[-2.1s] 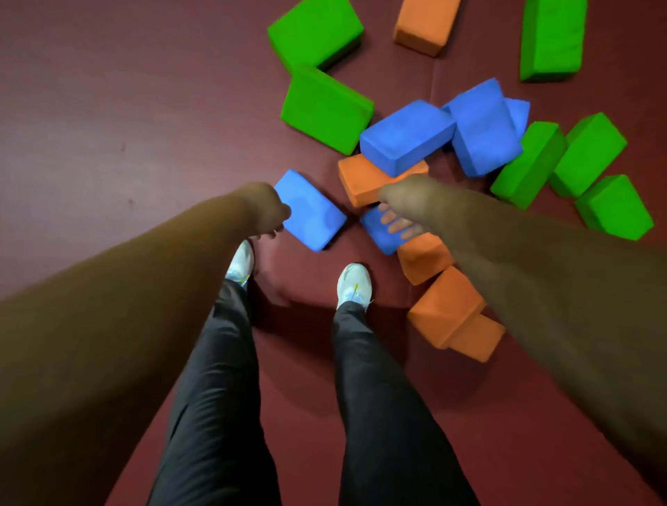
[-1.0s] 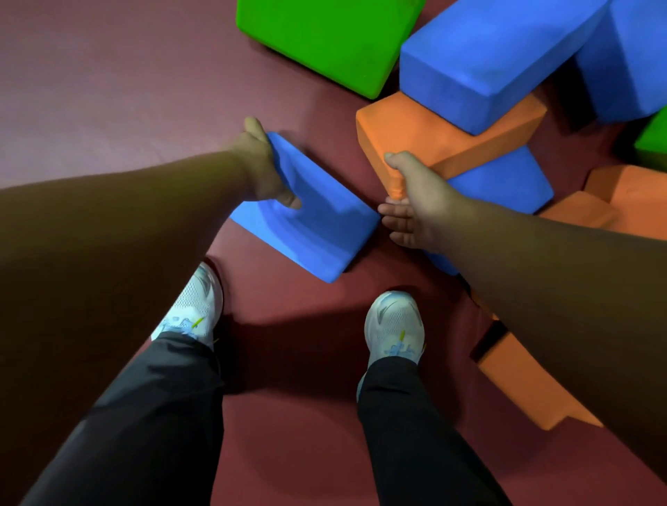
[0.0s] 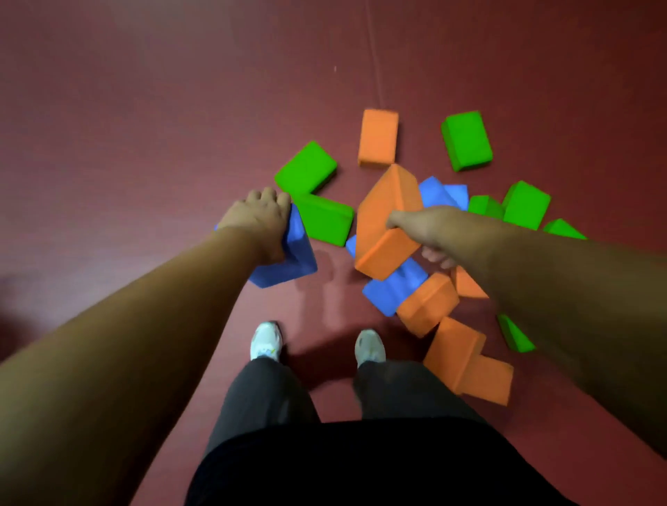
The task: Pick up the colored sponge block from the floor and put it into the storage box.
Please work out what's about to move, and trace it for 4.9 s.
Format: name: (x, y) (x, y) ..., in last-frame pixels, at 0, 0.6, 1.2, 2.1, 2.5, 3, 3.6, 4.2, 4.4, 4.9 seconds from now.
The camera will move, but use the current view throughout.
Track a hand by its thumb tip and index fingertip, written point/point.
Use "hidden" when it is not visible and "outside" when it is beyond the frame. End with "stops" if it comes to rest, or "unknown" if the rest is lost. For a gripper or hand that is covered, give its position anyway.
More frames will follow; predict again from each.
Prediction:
blue sponge block: (279, 248) outside outside hidden hidden hidden hidden outside outside outside
orange sponge block: (388, 221) (471, 85) outside hidden hidden outside outside outside outside outside
left hand: (284, 257)/(278, 212) (233, 59)/outside outside unknown
right hand: (383, 222)/(410, 242) (489, 1)/outside outside unknown

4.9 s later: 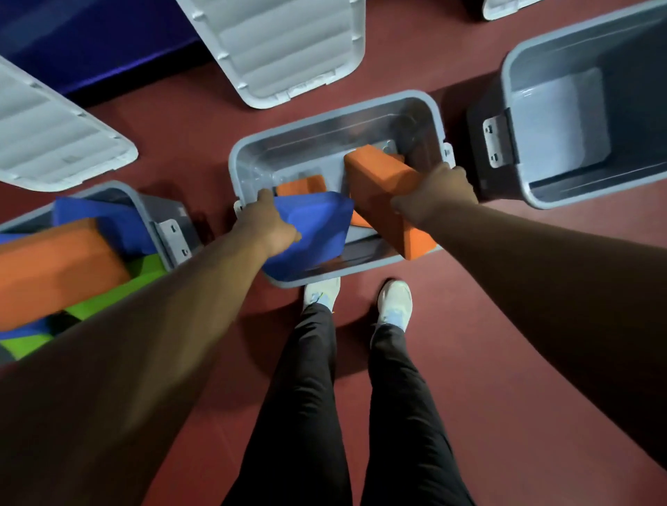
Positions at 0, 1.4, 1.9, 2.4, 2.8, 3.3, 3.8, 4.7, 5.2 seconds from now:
blue sponge block: (308, 233) (301, 260) (301, 260) hidden hidden hidden hidden hidden hidden
orange sponge block: (388, 200) (398, 171) stops

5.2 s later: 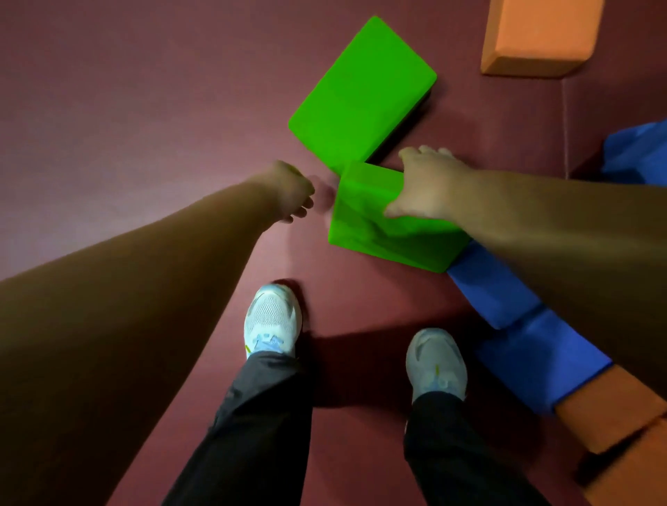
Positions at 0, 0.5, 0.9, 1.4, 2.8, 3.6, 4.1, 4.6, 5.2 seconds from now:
green sponge block: (362, 96) (369, 97) (369, 101) (353, 125) hidden hidden hidden hidden hidden
green sponge block: (396, 218) (426, 189) (437, 180) (451, 196) hidden hidden hidden hidden hidden
left hand: (305, 189)/(309, 199) (348, 147)/(291, 98) (362, 150)/(302, 97) (364, 161)/(295, 121) unknown
right hand: (380, 220)/(408, 169) (413, 204)/(460, 157) (421, 204)/(469, 157) (438, 220)/(493, 172) unknown

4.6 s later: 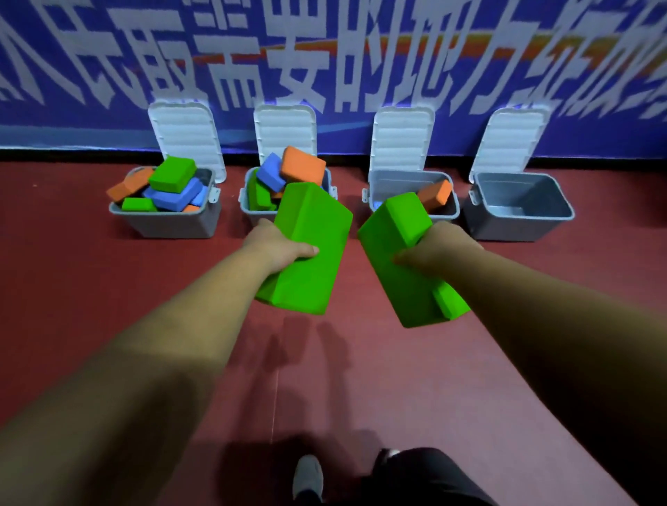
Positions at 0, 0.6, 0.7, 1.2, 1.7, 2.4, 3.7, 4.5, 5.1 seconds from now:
green sponge block: (305, 248) (374, 163) (385, 148) (398, 142) (399, 147) (416, 151) hidden hidden hidden
green sponge block: (413, 260) (447, 177) (455, 161) (469, 145) (445, 150) (439, 159) hidden hidden hidden
left hand: (323, 250)/(278, 233) (384, 166)/(361, 142) (393, 150)/(370, 129) (407, 136)/(385, 127) (405, 143)/(385, 141) (412, 158)/(408, 160) (499, 132)/(492, 135) outside outside
right hand: (390, 260)/(418, 244) (436, 177)/(456, 168) (445, 161)/(464, 151) (460, 143)/(475, 143) (439, 147)/(458, 149) (445, 157)/(450, 162) (511, 148)/(501, 158) outside outside

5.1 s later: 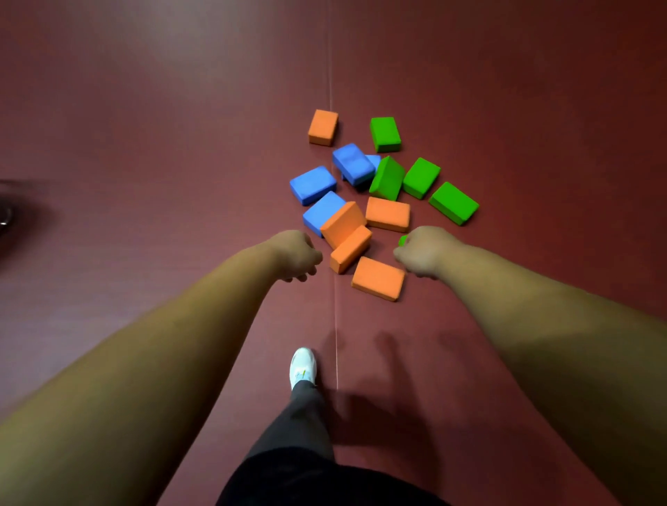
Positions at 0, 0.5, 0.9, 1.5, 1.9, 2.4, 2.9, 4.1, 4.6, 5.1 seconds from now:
orange sponge block: (343, 223) (343, 223) (343, 223) (343, 223) (346, 220) (353, 181) (422, 84) outside hidden hidden
orange sponge block: (351, 248) (351, 248) (351, 248) (352, 253) (352, 259) (404, 211) (471, 114) outside hidden hidden
left hand: (315, 254)/(314, 262) (326, 184)/(325, 191) (339, 190)/(338, 196) (330, 228)/(320, 224) (339, 230)/(324, 225) (356, 175)/(342, 164) (444, 55)/(435, 30) outside unknown
right hand: (394, 246)/(411, 261) (385, 170)/(393, 180) (391, 183)/(398, 194) (355, 228)/(370, 227) (354, 228)/(372, 235) (401, 182)/(422, 177) (467, 82)/(510, 64) outside unknown

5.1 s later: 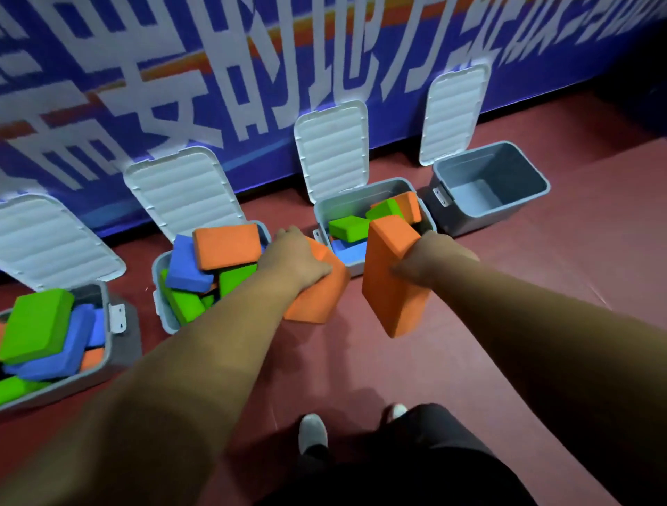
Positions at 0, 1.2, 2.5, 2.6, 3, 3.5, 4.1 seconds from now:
orange sponge block: (316, 283) (363, 172) (374, 169) (374, 169) hidden hidden hidden
orange sponge block: (395, 274) (388, 201) (412, 186) (412, 186) hidden hidden hidden
left hand: (333, 268)/(294, 237) (368, 195)/(352, 192) (503, 91)/(482, 101) (539, 111)/(513, 119) (664, 349)/(635, 338) outside unknown
right hand: (394, 268)/(418, 252) (396, 192)/(411, 191) (519, 122)/(512, 136) (550, 150)/(539, 167) outside outside unknown

